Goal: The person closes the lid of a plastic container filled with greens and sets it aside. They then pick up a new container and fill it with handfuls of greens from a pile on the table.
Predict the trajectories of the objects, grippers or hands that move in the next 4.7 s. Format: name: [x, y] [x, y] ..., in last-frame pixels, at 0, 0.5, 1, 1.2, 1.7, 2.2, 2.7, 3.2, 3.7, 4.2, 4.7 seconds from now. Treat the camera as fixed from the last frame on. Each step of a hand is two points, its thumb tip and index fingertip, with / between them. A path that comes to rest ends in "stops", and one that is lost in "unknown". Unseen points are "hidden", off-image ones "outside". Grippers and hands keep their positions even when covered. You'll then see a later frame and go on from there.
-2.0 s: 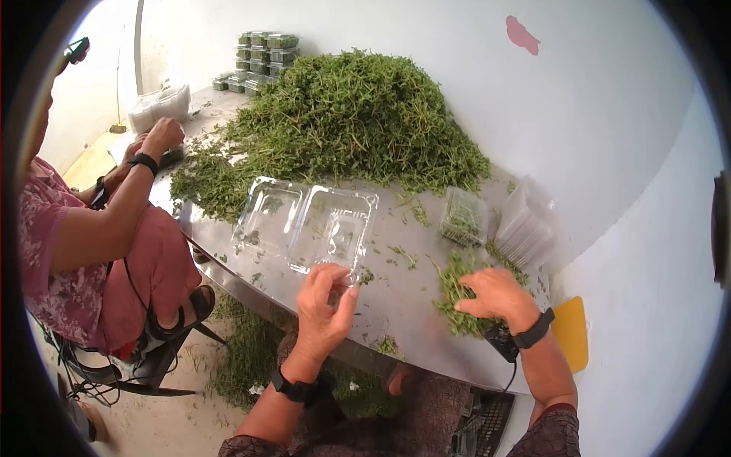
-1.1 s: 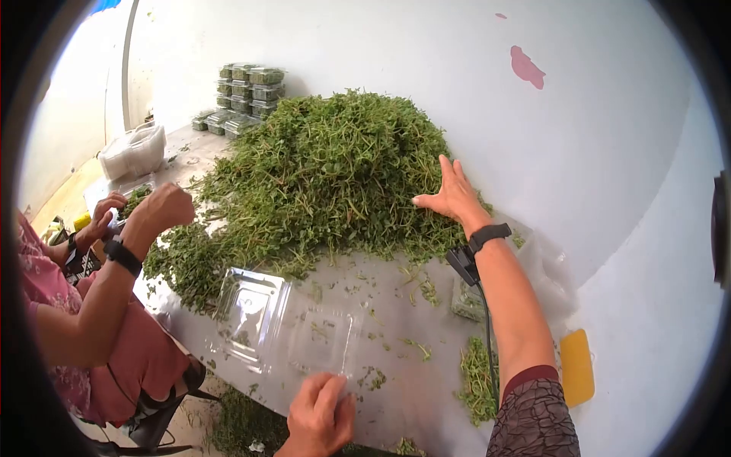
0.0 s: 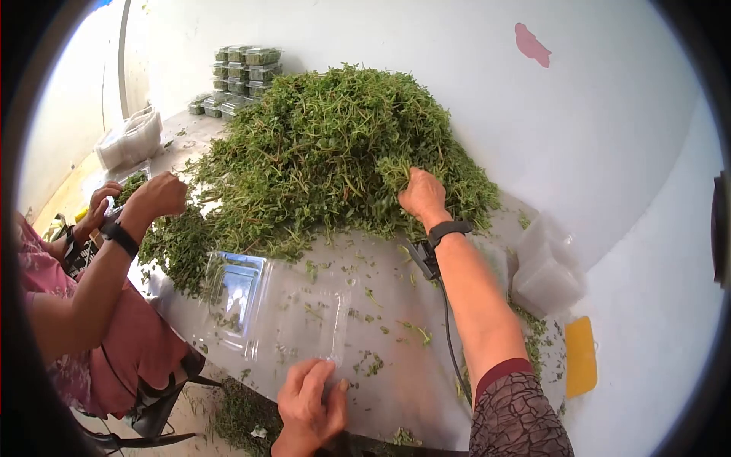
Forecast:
clear plastic clamshell container: [274, 311] [273, 302] [273, 295] [279, 294] [338, 296] [353, 322] [348, 320] [367, 325] stops
bunch of leafy greens: [400, 177] [385, 266] [469, 365] [497, 374] [542, 400] stops
small leafy sprig: hidden hidden hidden hidden hidden hidden hidden hidden [541, 357] [562, 352] [561, 351]
long thick green stem: hidden hidden [423, 315] [445, 325] [482, 335] stops
left hand: [336, 384]/[330, 365] [333, 376]/[325, 361] [338, 376]/[326, 360] [342, 376]/[333, 360] [365, 398]/[370, 390] [384, 422]/[396, 406] [378, 399]/[386, 379] [399, 402]/[423, 389] [403, 407]/[421, 394] [398, 406]/[409, 389] [405, 411]/[412, 396]
right hand: [405, 192]/[408, 183] [414, 267]/[409, 255] [487, 355]/[478, 342] [515, 357]/[506, 342] [538, 386]/[545, 352] [507, 400]/[509, 382] [551, 400]/[565, 375] [541, 400]/[554, 376] [539, 378]/[544, 366] [585, 359]/[580, 358] [593, 360]/[583, 356]

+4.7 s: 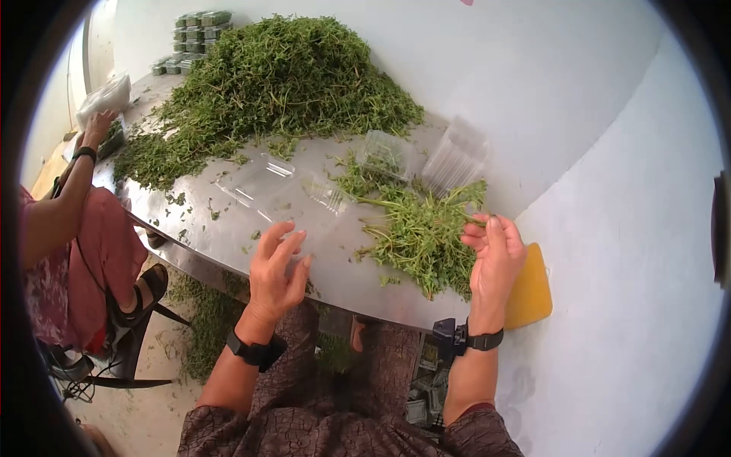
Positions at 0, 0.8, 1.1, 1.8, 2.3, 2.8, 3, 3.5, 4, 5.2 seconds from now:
small leafy sprig: [455, 208] [318, 195] [307, 211] [312, 205] stops
left hand: [304, 258]/[302, 233] [305, 262]/[305, 235] [305, 263]/[304, 237] [302, 258]/[303, 240] [303, 249]/[312, 228] [410, 252]/[433, 234] [414, 250]/[440, 233] [364, 309]/[389, 268] [322, 423]/[332, 385] outside/[276, 448]
right hand: [494, 217]/[483, 215] [359, 184]/[348, 183] [365, 211]/[360, 204] [353, 267]/[358, 237] [327, 280]/[326, 243] [322, 280]/[332, 242] [323, 282]/[336, 248] [321, 288]/[322, 271] stops

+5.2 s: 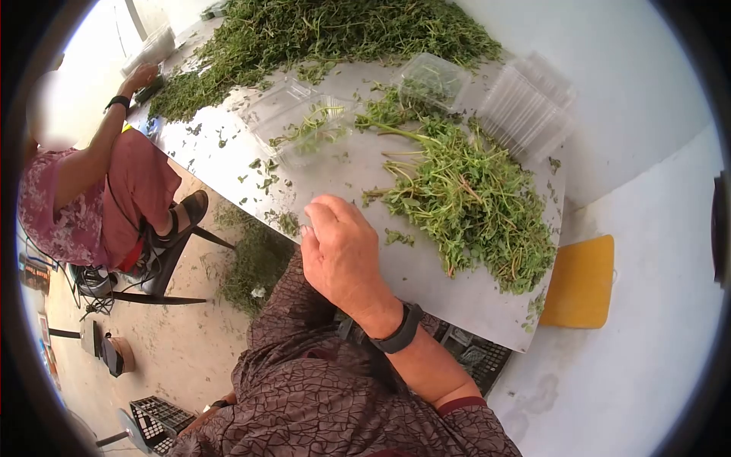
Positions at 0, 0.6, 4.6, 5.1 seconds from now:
left hand: [266, 393]/[270, 383] [257, 404]/[259, 395] unknown
right hand: [311, 231]/[311, 211] [310, 233]/[309, 210] [307, 241]/[306, 227] [307, 242]/[305, 222]

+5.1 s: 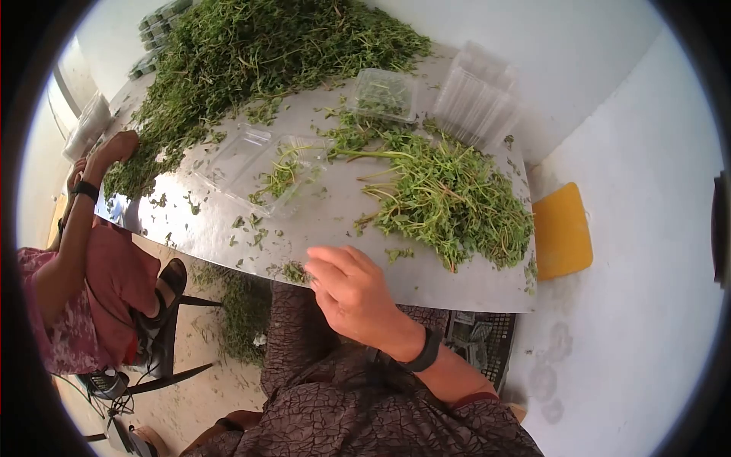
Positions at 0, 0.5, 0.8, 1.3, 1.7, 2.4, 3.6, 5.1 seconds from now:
small leafy sprig: hidden hidden hidden [454, 186] [464, 170] [299, 163] [298, 180] [298, 180]
long thick green stem: [379, 154] [379, 154] [379, 154] [379, 154] [379, 154] [379, 154] [379, 154] [420, 134]
right hand: [319, 285]/[313, 267] [434, 217]/[445, 197] [465, 179]/[468, 183] [450, 201]/[458, 190] [482, 179]/[478, 170] [318, 165]/[329, 137] [453, 191]/[460, 193] [437, 122]/[435, 118]

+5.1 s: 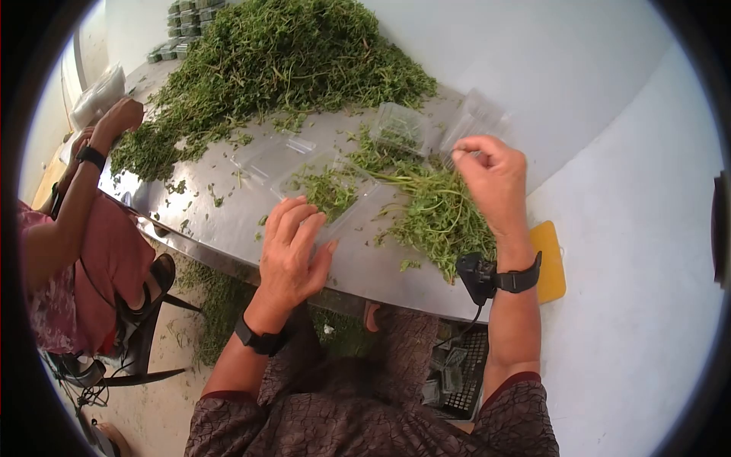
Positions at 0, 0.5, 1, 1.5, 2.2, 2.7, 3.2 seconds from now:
long thick green stem: [440, 166] [482, 141] [520, 144] [577, 159] [458, 336] hidden hidden
right hand: [458, 157]/[456, 155] [545, 100]/[534, 96] [637, 141]/[628, 133] [696, 203]/[693, 190] [544, 324]/[549, 318] [447, 239]/[454, 215] [429, 202]/[430, 197]

